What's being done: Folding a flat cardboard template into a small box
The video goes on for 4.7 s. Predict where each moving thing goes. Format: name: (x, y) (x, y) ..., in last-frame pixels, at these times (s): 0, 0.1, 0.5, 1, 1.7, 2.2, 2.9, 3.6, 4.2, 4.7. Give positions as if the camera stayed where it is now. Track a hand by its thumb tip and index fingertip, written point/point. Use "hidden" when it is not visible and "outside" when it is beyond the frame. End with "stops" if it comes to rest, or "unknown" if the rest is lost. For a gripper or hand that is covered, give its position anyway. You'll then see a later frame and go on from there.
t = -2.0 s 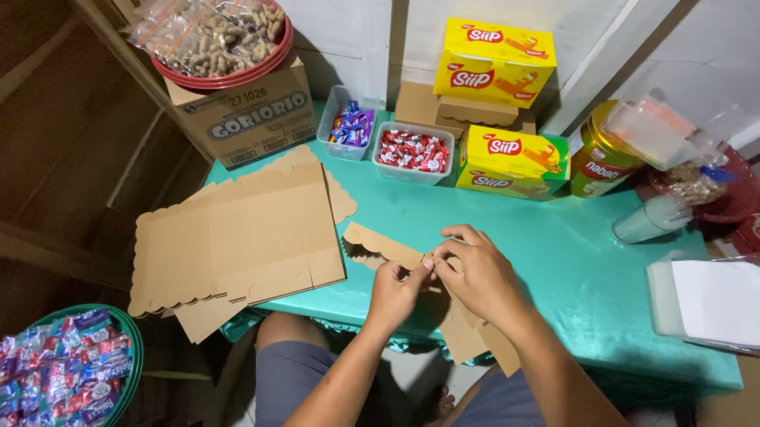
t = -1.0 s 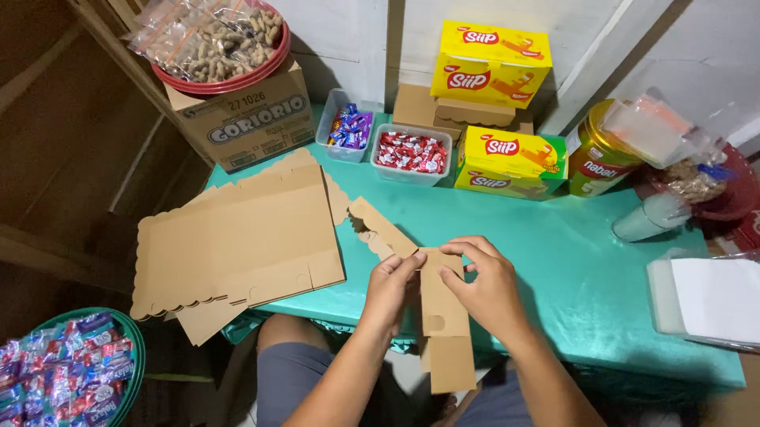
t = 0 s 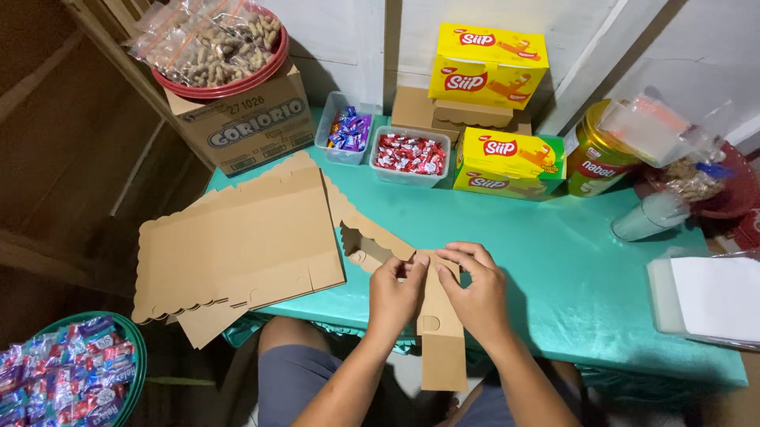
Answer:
brown cardboard folding box: (432, 291) (432, 291) (432, 291) (435, 281) (467, 275) (461, 249) (457, 245) (459, 238) (459, 238) (460, 228)
left hand: (424, 259)/(418, 273) (426, 261)/(419, 274) (421, 257)/(419, 274) (423, 255)/(425, 275) (428, 291)/(418, 272) (419, 275)/(418, 240) (392, 290)/(388, 279) (422, 326)/(427, 304) (419, 320)/(421, 309) (418, 283)/(410, 277)
right hand: (441, 265)/(439, 255) (441, 265)/(439, 254) (440, 267)/(438, 253) (423, 290)/(433, 247) (502, 277)/(514, 245) (495, 272)/(503, 239) (524, 282)/(523, 264) (472, 326)/(477, 312) (498, 323)/(495, 309) (505, 288)/(513, 274)

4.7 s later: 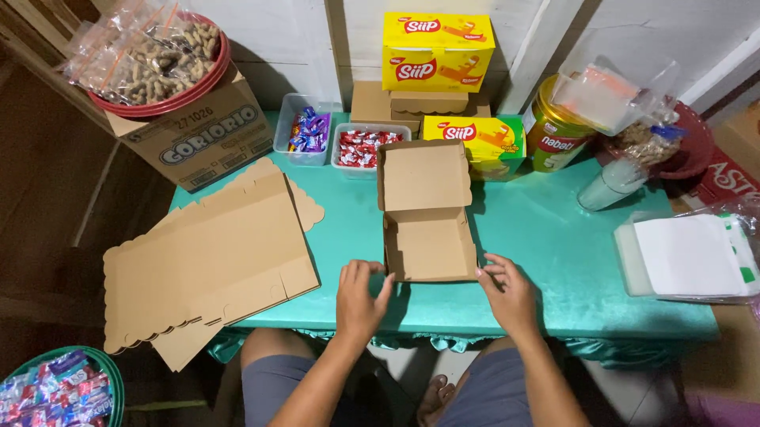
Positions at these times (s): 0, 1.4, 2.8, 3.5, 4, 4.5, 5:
brown cardboard folding box: (427, 218) (426, 213) (423, 240) (407, 236) stops
left hand: (391, 278)/(382, 273) (384, 262)/(384, 261) (384, 296)/(388, 303) (386, 277)/(390, 282) (385, 279)/(389, 284) (384, 279)/(387, 286) (381, 278)/(383, 289)
right hand: (478, 272)/(485, 257) (392, 275)/(400, 263) (404, 303)/(399, 304) (405, 286)/(404, 295) (407, 287)/(407, 290) (405, 288)/(406, 296) (400, 282)/(399, 284)

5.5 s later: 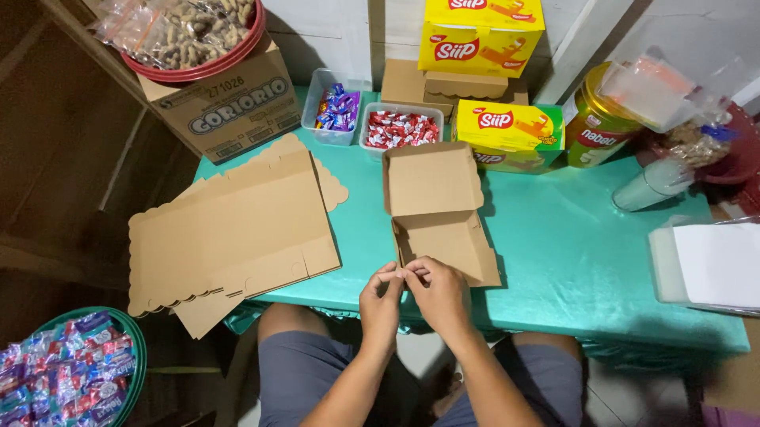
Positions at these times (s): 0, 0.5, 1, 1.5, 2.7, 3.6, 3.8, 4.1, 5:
brown cardboard folding box: (437, 218) (439, 219) (439, 221) (437, 219) (438, 225) (431, 226) (416, 223) (402, 226) (406, 238)
left hand: (400, 273)/(405, 277) (394, 281)/(396, 279) (396, 281)/(398, 281) (396, 280)/(399, 281) (394, 283)/(399, 285) (383, 289)/(378, 294) (378, 287)/(373, 288) (388, 291)/(386, 298) (419, 295)/(425, 298)
right hand: (403, 272)/(406, 274) (414, 292)/(405, 274) (415, 286)/(407, 273) (408, 283)/(404, 274) (401, 283)/(402, 286) (407, 267)/(400, 262) (450, 254)/(451, 246) (441, 272)/(451, 249) (420, 287)/(437, 249)

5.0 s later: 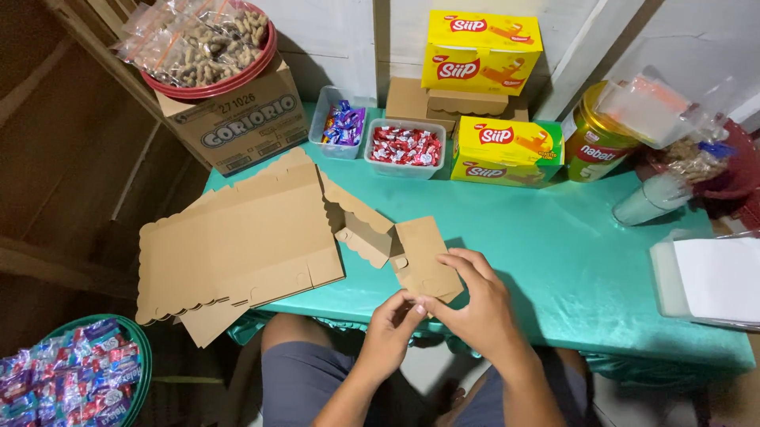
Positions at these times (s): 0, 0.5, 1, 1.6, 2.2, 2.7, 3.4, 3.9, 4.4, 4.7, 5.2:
left hand: (422, 305)/(428, 308) (427, 293)/(434, 291) (431, 290)/(430, 298) (433, 288)/(432, 293) (432, 288)/(434, 293) (434, 287)/(438, 285) (420, 282)/(426, 299) (428, 282)/(432, 279) (423, 277)/(422, 301) (425, 278)/(428, 286) (425, 277)/(420, 300)
right hand: (423, 297)/(439, 260) (432, 292)/(444, 263) (451, 280)/(449, 279) (446, 279)/(444, 281) (441, 285)/(444, 272) (443, 285)/(442, 284) (435, 299)/(444, 291) (430, 295)/(441, 289) (431, 291)/(433, 292) (431, 291)/(431, 285) (431, 292)/(435, 292)

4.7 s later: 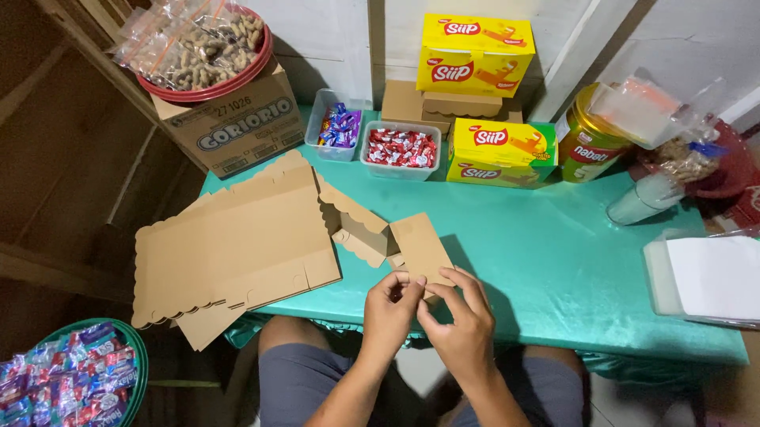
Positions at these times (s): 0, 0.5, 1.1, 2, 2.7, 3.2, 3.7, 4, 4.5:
brown cardboard folding box: (407, 246) (406, 245) (414, 240) (433, 224) (432, 225) (432, 223) (437, 239) (436, 253) (436, 256)
left hand: (421, 278)/(424, 286) (422, 277)/(417, 300) (390, 278)/(383, 266) (396, 269)/(394, 257) (372, 176)/(364, 174) (390, 172)/(387, 163) (382, 215)/(390, 183) (381, 258)/(398, 232) (386, 277)/(394, 258)
right hand: (427, 291)/(427, 285) (427, 292)/(431, 292) (457, 275)/(466, 271) (471, 276)/(474, 267) (483, 186)/(490, 178) (474, 174)/(477, 166) (491, 221)/(495, 193) (494, 263)/(484, 233) (479, 277)/(483, 252)

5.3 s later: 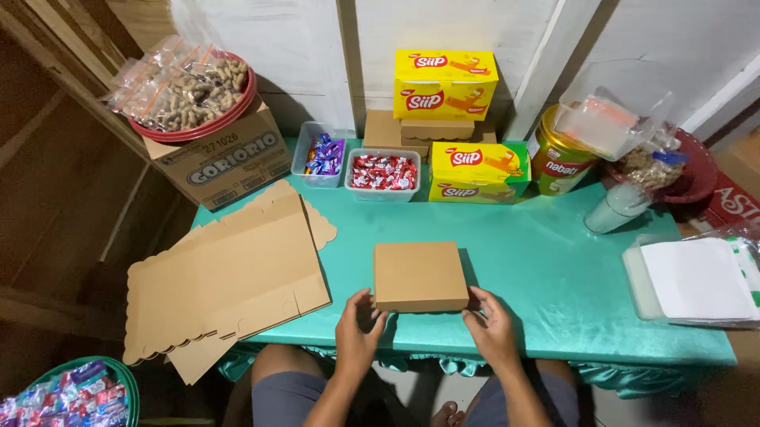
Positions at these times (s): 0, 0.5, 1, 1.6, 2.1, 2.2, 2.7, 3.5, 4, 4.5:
brown cardboard folding box: (419, 276) (417, 274) (418, 273) (417, 272) (418, 263) (417, 260) (419, 256) (421, 251) stops
left hand: (384, 315)/(368, 290) (378, 313)/(378, 310) (370, 292)/(361, 270) (387, 288)/(380, 267) (384, 282)/(377, 262) (381, 279)/(373, 261) (379, 274)/(374, 261) (392, 278)/(407, 274) (373, 276)/(367, 252) (413, 284)/(394, 258)
right hand: (465, 311)/(468, 288) (460, 307)/(460, 302) (469, 286)/(474, 266) (454, 287)/(465, 262) (456, 280)/(460, 265) (452, 280)/(459, 262) (456, 274)/(469, 257) (392, 281)/(416, 263) (465, 274)/(473, 262) (469, 277)/(467, 262)

